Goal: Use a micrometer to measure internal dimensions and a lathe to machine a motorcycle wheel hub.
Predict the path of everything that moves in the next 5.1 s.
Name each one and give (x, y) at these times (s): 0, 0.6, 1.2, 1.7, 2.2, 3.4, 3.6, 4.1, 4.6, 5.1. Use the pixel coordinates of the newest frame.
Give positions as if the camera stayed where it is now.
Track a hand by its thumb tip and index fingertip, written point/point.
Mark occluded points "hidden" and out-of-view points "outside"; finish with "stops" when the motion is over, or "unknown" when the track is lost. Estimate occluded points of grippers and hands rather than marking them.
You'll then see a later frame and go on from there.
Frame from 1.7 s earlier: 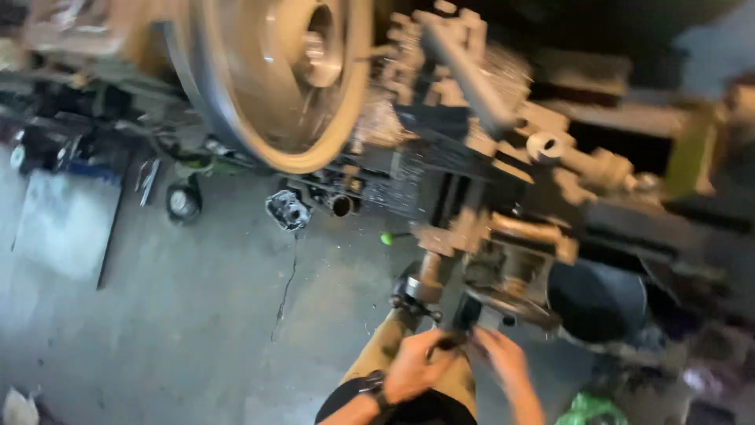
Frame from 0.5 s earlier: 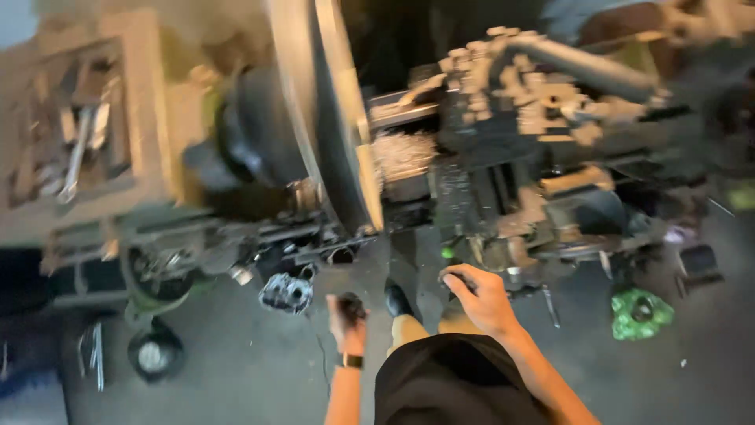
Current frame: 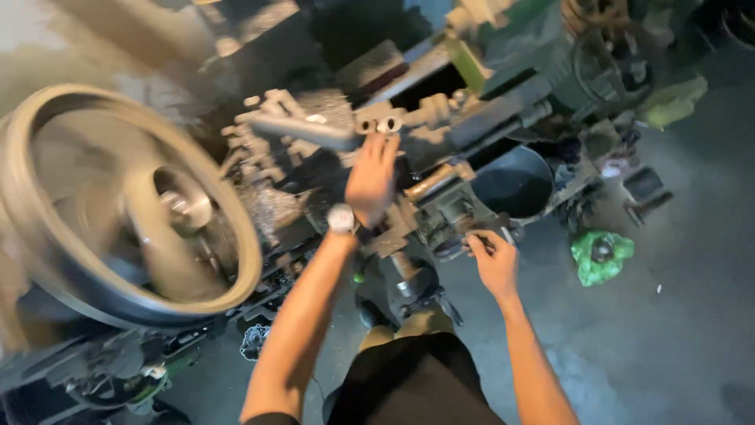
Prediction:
five-spoke motorcycle wheel: (147, 207) (147, 207) (147, 207) (147, 207) (147, 207) (173, 247) (155, 238) (81, 188) (94, 189) (87, 190)
stepped steel bushing: (390, 123) (437, 205) (416, 252) (378, 273) (266, 325) (264, 243) (284, 246) (265, 239) (184, 205) (171, 208)
lathe carriage handwheel: (472, 241) (457, 250) (475, 244) (475, 231) stops
left hand: (390, 174)/(394, 141) (437, 209)/(429, 200) (417, 263)/(410, 253) (373, 286)/(363, 267) (168, 403)/(125, 383) (68, 237)/(84, 240) (58, 235)/(78, 238) (46, 302)/(36, 283) (132, 269)/(135, 256) (134, 264)/(137, 257)
right hand: (473, 238)/(469, 236) (483, 257)/(485, 250) (458, 267)/(466, 269) (454, 253)/(449, 232) (278, 349)/(269, 307) (271, 243)/(270, 237) (290, 247)/(289, 236) (267, 242)/(268, 230) (192, 216)/(185, 189) (181, 220)/(171, 191)

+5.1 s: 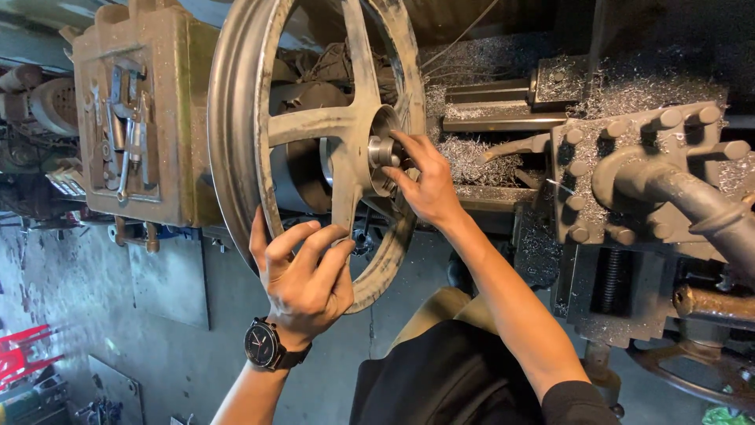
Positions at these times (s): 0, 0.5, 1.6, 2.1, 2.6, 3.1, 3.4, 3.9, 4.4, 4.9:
five-spoke motorcycle wheel: (337, 139) (332, 134) (313, 152) (317, 161) (321, 158) (321, 156) (320, 156) (327, 150) (346, 167) (346, 167)
stepped steel bushing: (382, 150) (387, 149) (390, 143) (388, 147) (389, 143) (391, 142) (390, 145) (422, 198) outside outside
left hand: (340, 249)/(348, 246) (347, 265)/(358, 252) (356, 260)/(357, 251) (352, 261)/(356, 254) (352, 263)/(357, 255) (355, 265)/(358, 255) (346, 257)/(353, 255) (347, 259)/(356, 254) (524, 424)/outside (527, 405)/(563, 401)
right hand: (386, 171)/(394, 131) (384, 168)/(393, 129) (381, 165)/(388, 129) (382, 166)/(388, 130) (379, 165)/(392, 129) (378, 163)/(393, 124) (378, 158)/(389, 128) (411, 214)/(424, 185) (738, 299)/outside outside

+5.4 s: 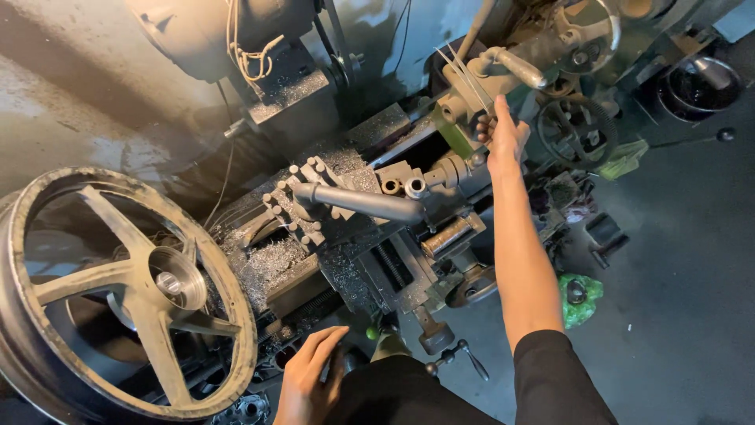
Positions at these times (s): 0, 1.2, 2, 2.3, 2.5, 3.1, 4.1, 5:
five-spoke motorcycle wheel: (139, 289) (120, 281) (136, 300) (139, 306) stops
two-legged inside calipers: (467, 83) (264, 291) (233, 269) (232, 269) (232, 269) (231, 266) stops
left hand: (339, 357)/(343, 328) (185, 365)/(174, 342) (196, 418)/(213, 395) outside/(218, 410) outside/(215, 417) outside/(215, 414) outside outside/(217, 415)
right hand: (500, 98)/(492, 111) (289, 273)/(285, 274) (263, 247)/(260, 251) (263, 246)/(259, 251) (261, 246)/(257, 251) (260, 245)/(255, 250) stops

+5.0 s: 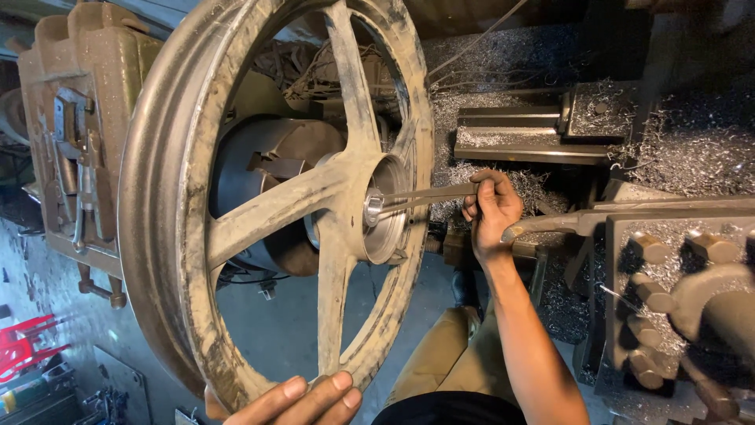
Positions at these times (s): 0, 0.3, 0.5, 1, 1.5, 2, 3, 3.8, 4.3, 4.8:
five-spoke motorcycle wheel: (319, 198) (314, 204) (303, 226) (318, 249) (318, 249) (318, 249) (307, 243) (321, 199) stops
stepped steel bushing: hidden hidden hidden hidden hidden outside outside (361, 284) (357, 277) (356, 268)
two-legged inside calipers: (436, 195) (461, 197) (495, 257) outside outside outside hidden hidden hidden hidden
left hand: (317, 405)/(341, 393) (328, 401)/(348, 385) (340, 411)/(341, 380) outside outside outside outside (360, 405)/(350, 395) (358, 410)/(355, 396) (364, 419)/(365, 408)
right hand: (488, 182)/(477, 180) (508, 192)/(499, 190) (492, 254)/(491, 258) outside outside outside outside/(689, 414) (385, 234)/(394, 197) (378, 237)/(382, 197) (379, 234)/(382, 194)

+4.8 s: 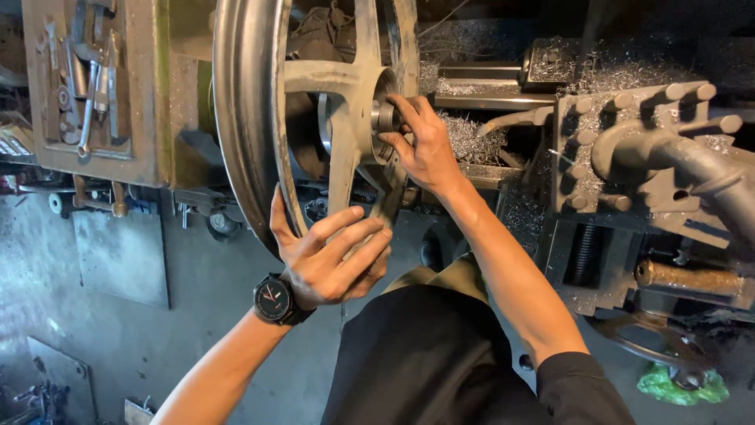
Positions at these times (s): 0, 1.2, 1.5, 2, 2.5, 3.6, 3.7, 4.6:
five-spoke motorcycle wheel: (333, 104) (327, 105) (326, 110) (326, 114) (329, 110) (328, 105) (329, 105) (343, 140)
stepped steel bushing: (383, 116) hidden hidden hidden hidden (379, 112) (379, 112) outside
left hand: (382, 246)/(385, 232) (391, 253)/(388, 236) (394, 259)/(392, 242) (383, 248)/(383, 235) (383, 246)/(386, 232) (382, 245)/(388, 228) (381, 245)/(386, 229) (510, 380)/(529, 358)
right hand: (383, 137)/(390, 96) (406, 126)/(400, 104) (393, 135)/(398, 109) (398, 132)/(401, 119) (400, 113)/(405, 107) (412, 133)/(419, 117) (404, 129)/(420, 103) (612, 359)/(645, 335)

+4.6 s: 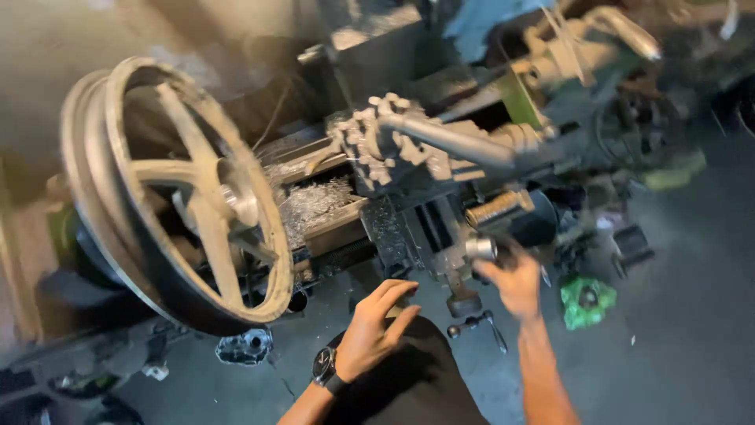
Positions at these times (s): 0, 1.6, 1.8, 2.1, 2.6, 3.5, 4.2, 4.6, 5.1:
stepped steel bushing: (479, 248) hidden hidden outside outside outside outside stops
micrometer: hidden outside outside (52, 365) outside outside outside outside outside
right hand: (475, 266)/(482, 240) outside outside (56, 401)/(57, 369) outside/(159, 400) outside outside outside outside

